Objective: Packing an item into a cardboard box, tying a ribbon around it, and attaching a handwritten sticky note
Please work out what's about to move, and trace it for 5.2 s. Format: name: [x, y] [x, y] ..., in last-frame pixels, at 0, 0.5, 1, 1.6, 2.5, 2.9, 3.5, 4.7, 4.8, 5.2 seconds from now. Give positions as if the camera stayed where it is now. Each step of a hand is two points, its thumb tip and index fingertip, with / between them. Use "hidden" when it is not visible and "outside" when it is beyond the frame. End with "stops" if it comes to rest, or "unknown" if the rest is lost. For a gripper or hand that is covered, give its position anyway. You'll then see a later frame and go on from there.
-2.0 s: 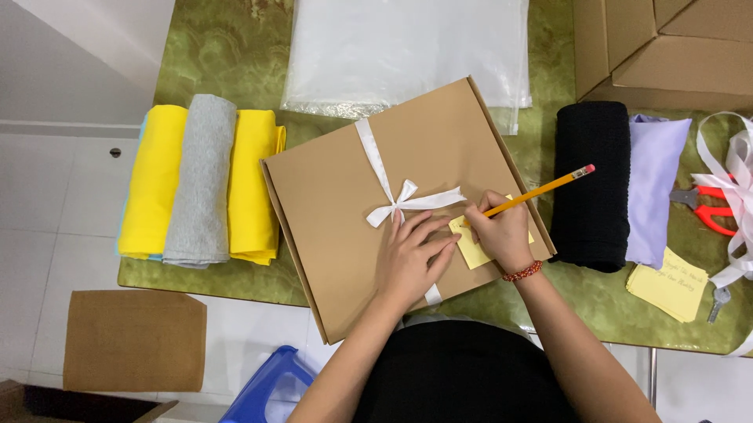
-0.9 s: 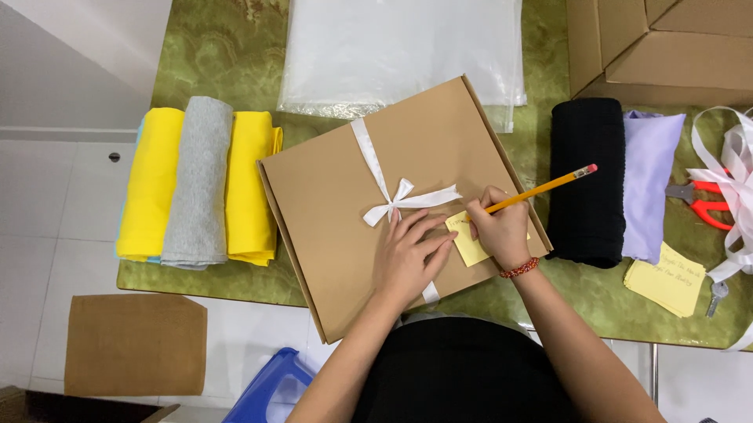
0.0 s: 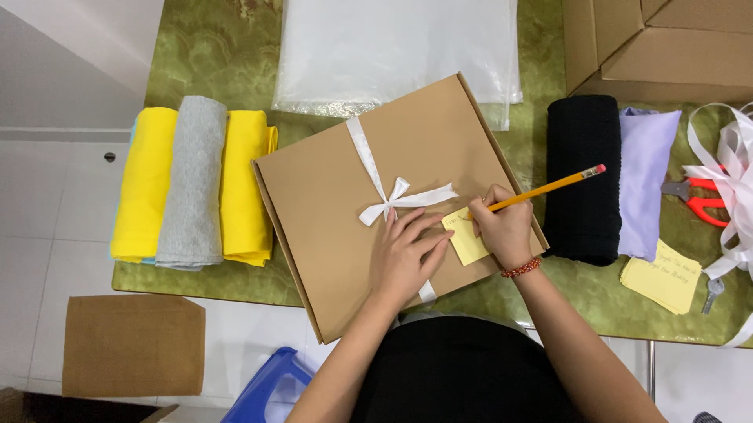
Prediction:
orange pencil: [545, 189] [545, 187] [552, 194] [549, 191] [552, 194] [550, 191] [554, 193] [559, 196] [559, 200] [564, 195]
right hand: [476, 199]/[481, 216] [476, 199]/[480, 216] [481, 198]/[484, 215] [481, 196]/[484, 214] [486, 197]/[486, 214] [488, 198]/[491, 215] [486, 194]/[488, 212] [494, 192]/[493, 213] stops

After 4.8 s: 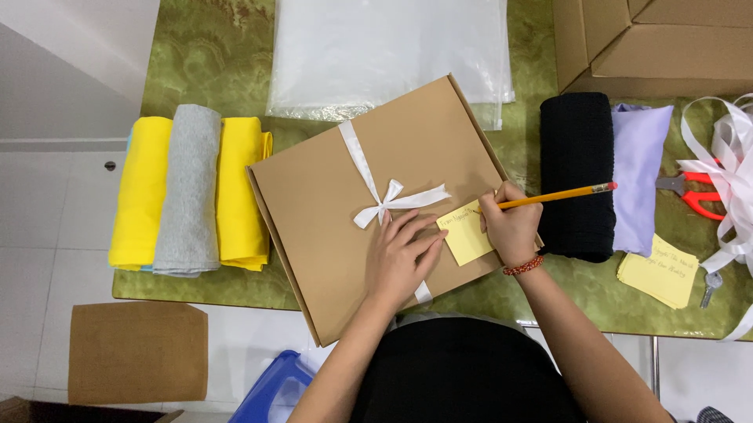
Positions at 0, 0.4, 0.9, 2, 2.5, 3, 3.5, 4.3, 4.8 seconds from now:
orange pencil: [552, 197] [556, 193] [563, 190] [566, 189] [569, 191] [573, 198] [575, 197] [519, 209] [518, 212]
right hand: [487, 192]/[488, 213] [491, 190]/[491, 212] [496, 191]/[496, 209] [501, 187]/[499, 208] [503, 189]/[503, 208] [509, 187]/[506, 207] [511, 189]/[507, 208] [458, 217]/[464, 237] [455, 213]/[461, 236]

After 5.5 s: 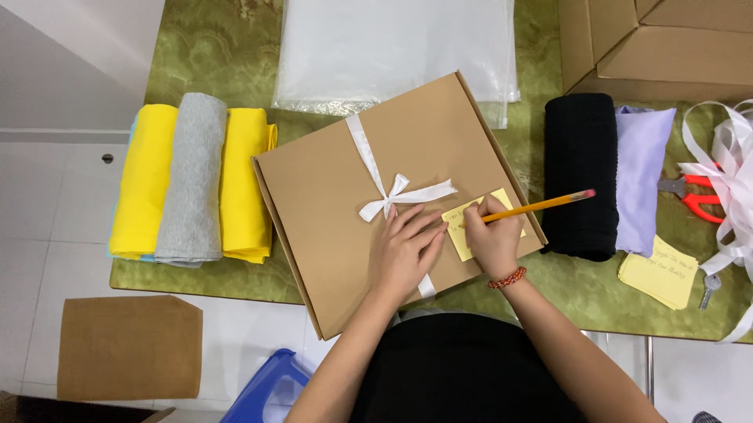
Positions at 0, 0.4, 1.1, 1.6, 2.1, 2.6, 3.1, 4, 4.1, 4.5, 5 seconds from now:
orange pencil: [533, 207] [546, 189] [542, 203] [544, 197] [546, 197] [551, 194] [555, 195] [563, 193] [560, 198] [566, 191] [567, 194]
right hand: [475, 209]/[478, 228] [478, 207]/[485, 219] [473, 206]/[483, 225] [479, 205]/[489, 222] [480, 202]/[486, 221] [484, 204]/[490, 221] [487, 202]/[494, 221] [497, 198]/[500, 218] [497, 199]/[499, 217] [500, 194]/[500, 214] [504, 199]/[506, 215]

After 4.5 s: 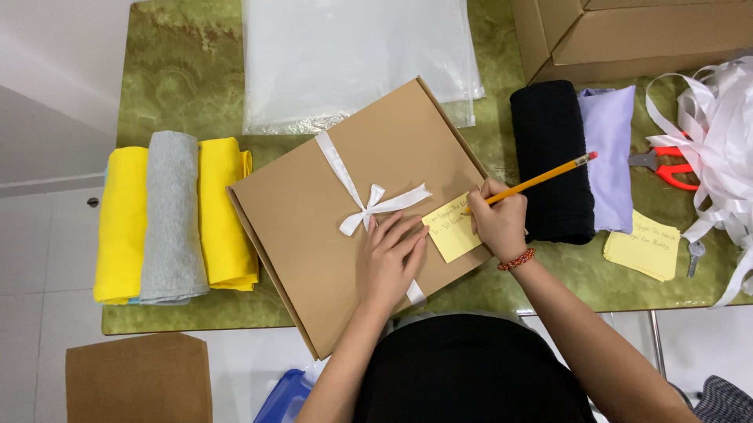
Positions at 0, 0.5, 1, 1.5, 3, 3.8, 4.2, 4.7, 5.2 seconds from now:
orange pencil: [533, 182] [536, 186] [541, 184] [542, 184] hidden [653, 171] stops
handwritten yellow sticky note: [454, 228] [456, 225] [457, 226] [458, 225] [459, 218] [464, 224] [464, 224] [466, 221] [470, 212]
yellow sticky note pad: [455, 230] [455, 230] [455, 230] [455, 230] [455, 230] [466, 225] [469, 226] [472, 224] [478, 217]
left hand: [423, 240]/[429, 231] [422, 240]/[427, 231] [423, 239]/[427, 230] [422, 240]/[428, 231] [502, 235]/[490, 214] [487, 245]/[479, 233] [484, 246]/[478, 235] [485, 237]/[482, 233] [477, 218]/[452, 195]
right hand: [476, 191]/[479, 210] [481, 195]/[484, 210] [483, 197]/[485, 212] [486, 195]/[489, 207] [633, 154]/[631, 144] [536, 198]/[507, 193] [533, 201]/[505, 195] [531, 196]/[503, 191] [510, 208]/[492, 194]

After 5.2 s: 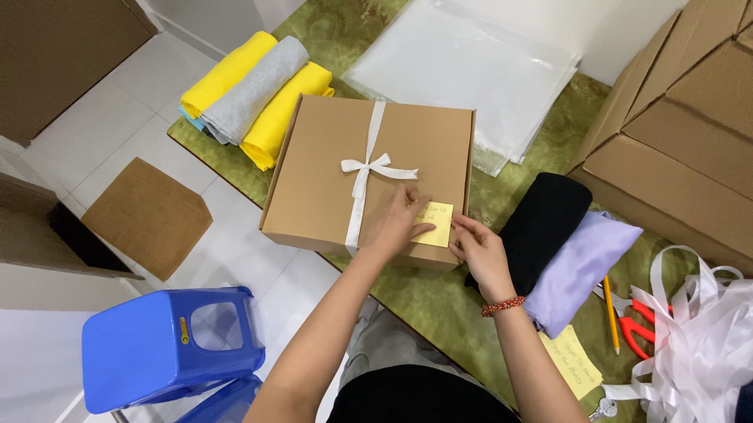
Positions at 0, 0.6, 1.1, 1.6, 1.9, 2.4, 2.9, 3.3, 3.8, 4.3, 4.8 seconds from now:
handwritten yellow sticky note: [432, 222] [431, 222] [422, 225] [422, 226] [422, 222] [422, 220] [420, 229] [423, 228] [430, 202] [381, 137] [334, 119]
yellow sticky note pad: [433, 226] [432, 224] [422, 229] [422, 229] [422, 229] [422, 229] [422, 229] [431, 227] [428, 236] [406, 197] [406, 197]
left hand: [433, 229]/[429, 201] [428, 217]/[425, 212] [434, 217]/[433, 214] [434, 220]/[432, 217] [432, 218]/[430, 217] [435, 214]/[432, 211] [424, 230]/[429, 223] [422, 227]/[423, 222] [430, 198]/[429, 194] [379, 131]/[378, 125] [315, 116]/[321, 92]
right hand: [456, 231]/[456, 218] [468, 226]/[465, 208] [447, 225]/[465, 210] [448, 229]/[466, 202] [447, 224]/[467, 200] [445, 222]/[467, 202] [435, 225]/[462, 191] [434, 231]/[460, 199] [440, 246]/[460, 204] [430, 164]/[439, 158] [358, 130]/[364, 131]

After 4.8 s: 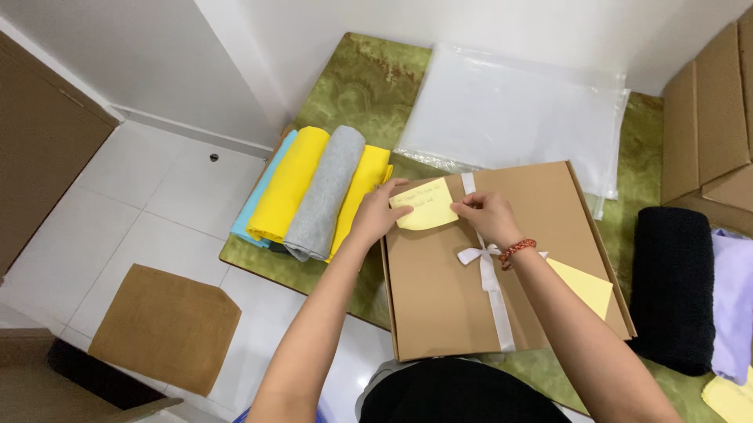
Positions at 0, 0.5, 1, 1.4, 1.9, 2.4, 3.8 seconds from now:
handwritten yellow sticky note: [424, 204] [520, 197] [510, 197] [475, 192] [428, 206] [430, 205] [436, 204]
left hand: [411, 210]/[406, 181] [484, 222]/[469, 213] [504, 238]/[506, 208] [465, 220]/[457, 190] [441, 249]/[430, 224] [441, 253]/[429, 226] [470, 248]/[451, 219]
right hand: [455, 210]/[458, 209] [554, 208]/[557, 205] [540, 210]/[542, 205] [506, 202]/[507, 195] [457, 210]/[458, 206] [430, 239]/[429, 219] [549, 304]/[580, 275]

